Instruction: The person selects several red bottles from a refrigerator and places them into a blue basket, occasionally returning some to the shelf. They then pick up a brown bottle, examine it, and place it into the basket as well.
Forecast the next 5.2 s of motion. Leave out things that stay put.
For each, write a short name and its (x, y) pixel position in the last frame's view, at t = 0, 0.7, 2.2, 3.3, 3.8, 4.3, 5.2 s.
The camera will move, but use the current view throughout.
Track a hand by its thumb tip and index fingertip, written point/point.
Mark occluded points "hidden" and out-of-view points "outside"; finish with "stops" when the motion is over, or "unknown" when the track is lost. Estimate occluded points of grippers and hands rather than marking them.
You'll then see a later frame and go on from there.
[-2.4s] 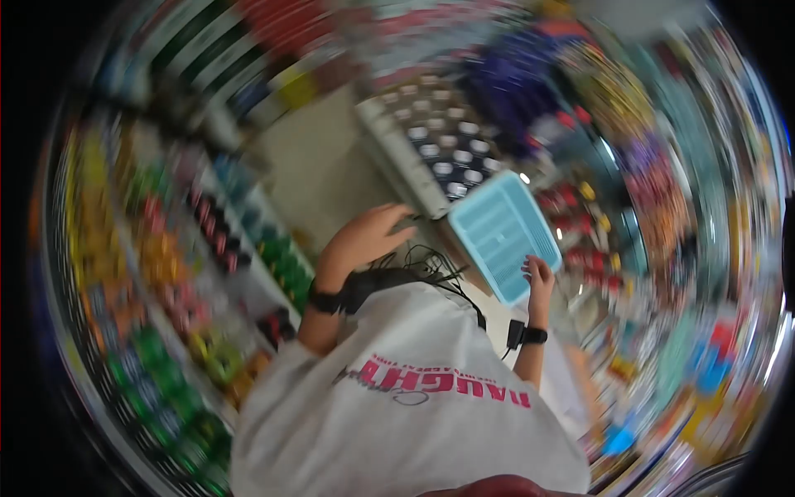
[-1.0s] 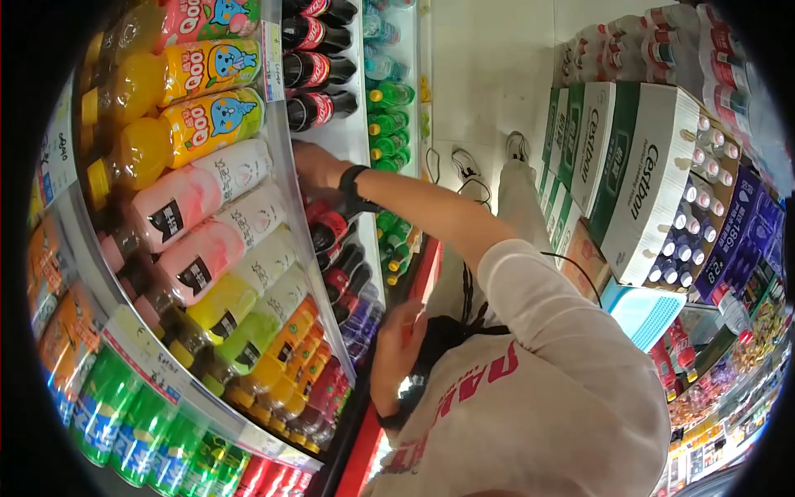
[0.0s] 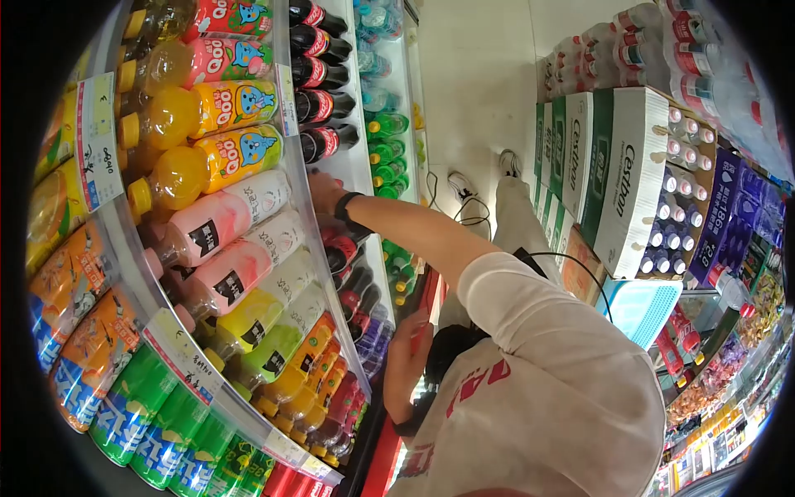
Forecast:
red cola bottle with yellow cap: hidden (444, 223) outside outside (596, 476) (609, 436) (607, 417)
left hand: (429, 328)/(423, 310) (435, 272)/(403, 240) unknown
right hand: (305, 206)/(298, 186) (461, 278)/(469, 221) outside (608, 489)/(618, 464) (595, 482)/(613, 469) (616, 436)/(615, 439) (614, 422)/(617, 419)

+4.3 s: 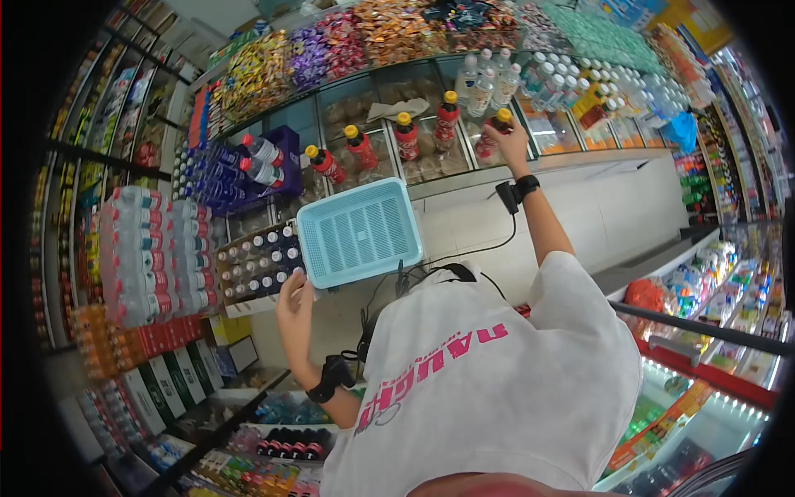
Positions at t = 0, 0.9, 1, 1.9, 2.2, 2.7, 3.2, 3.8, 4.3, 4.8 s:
red cola bottle with yellow cap: hidden hidden hidden hidden (346, 459) (357, 464) (368, 469) (355, 462) (356, 460) (330, 440)
left hand: (308, 285)/(298, 271) (298, 323)/(294, 316) (289, 334)/(287, 328) (324, 420)/(327, 420) (347, 417)/(350, 418) (360, 419)/(362, 418) (363, 414)/(367, 413) (368, 413)/(371, 412) (373, 418)/(375, 417) (358, 414)/(359, 412)
right hand: (485, 128)/(498, 117) (495, 122)/(492, 116) (483, 137)/(479, 136) (322, 425)/(324, 424) (344, 442)/(341, 446) (368, 458)/(364, 469) (371, 462)/(364, 470) (362, 456)/(354, 463) (363, 462)/(358, 461) (341, 430)/(335, 426)

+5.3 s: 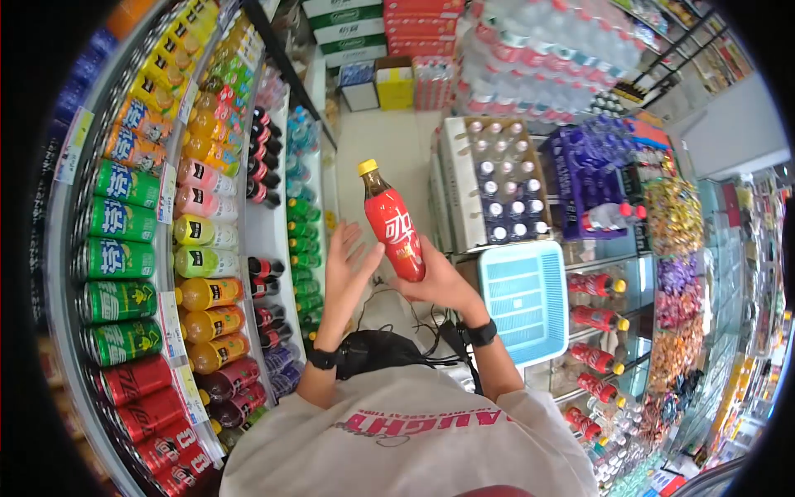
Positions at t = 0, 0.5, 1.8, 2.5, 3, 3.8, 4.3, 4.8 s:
red cola bottle with yellow cap: (393, 225) (565, 325) (608, 369) (587, 445) (572, 460) (585, 448) stops
left hand: (378, 248)/(349, 221) (597, 344)/(617, 259) (623, 406)/(669, 352) (569, 461)/(629, 424) (539, 446)/(562, 421) (549, 377)/(549, 357) (549, 370)/(551, 346) (536, 350)/(546, 337)
right hand: (393, 281)/(402, 254) (504, 375)/(509, 337) (548, 397)/(566, 364) (615, 451)/(620, 442) (589, 461)/(586, 453) (600, 449)/(598, 449) (599, 444)/(598, 447) (582, 470)/(578, 474)

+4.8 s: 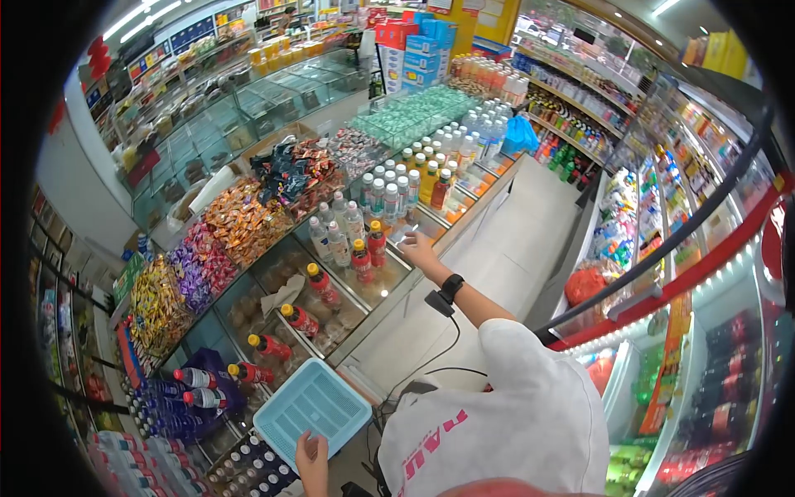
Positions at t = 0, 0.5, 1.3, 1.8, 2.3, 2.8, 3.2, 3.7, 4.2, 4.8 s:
left hand: (320, 440)/(307, 431) outside outside outside outside outside outside outside outside outside
right hand: (396, 245)/(405, 235) (289, 436)/(289, 429) outside outside outside outside outside outside outside outside

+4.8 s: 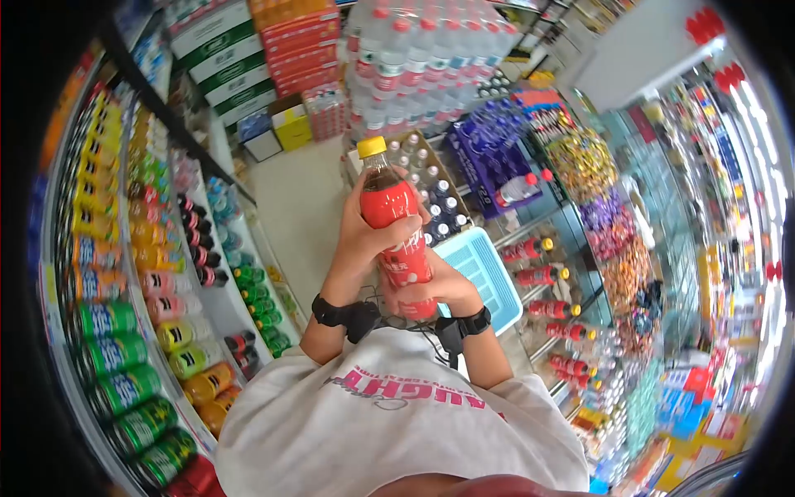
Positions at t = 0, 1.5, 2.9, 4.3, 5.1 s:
red cola bottle with yellow cap: (396, 232) (560, 378) (558, 402) (565, 382) (565, 381)
left hand: (419, 219)/(404, 172) (599, 425)/(625, 384) (548, 394)/(576, 362) (477, 348)/(477, 324) (433, 305)/(435, 293)
right hand: (398, 293)/(384, 270) (550, 443)/(530, 423) (578, 409)/(577, 413) (577, 386)/(582, 389) (457, 396)/(447, 387)

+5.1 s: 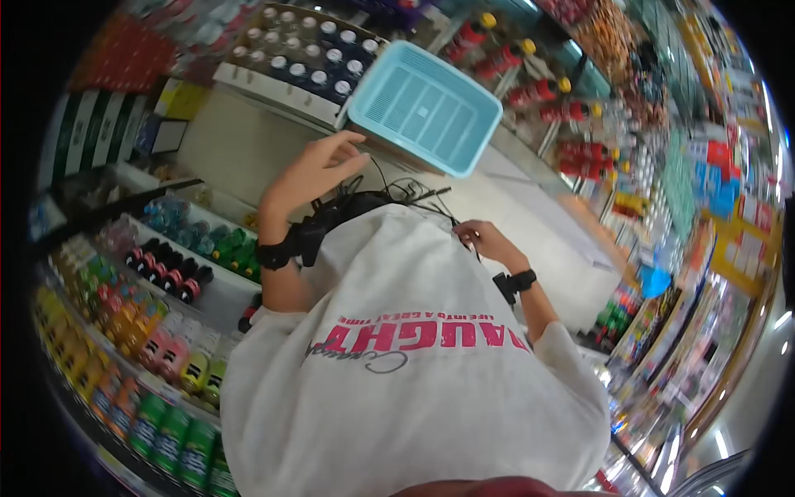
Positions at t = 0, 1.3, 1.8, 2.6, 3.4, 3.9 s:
left hand: (364, 160)/(364, 142) (449, 210)/(442, 195) (455, 214)/(450, 200) (448, 199)/(440, 181) (231, 182)/(238, 178) (286, 257)/(286, 252)
right hand: (473, 236)/(457, 231) (478, 266)/(472, 260) (466, 252)/(457, 231) (449, 239)/(446, 225) (344, 174)/(342, 179) (249, 244)/(251, 243)

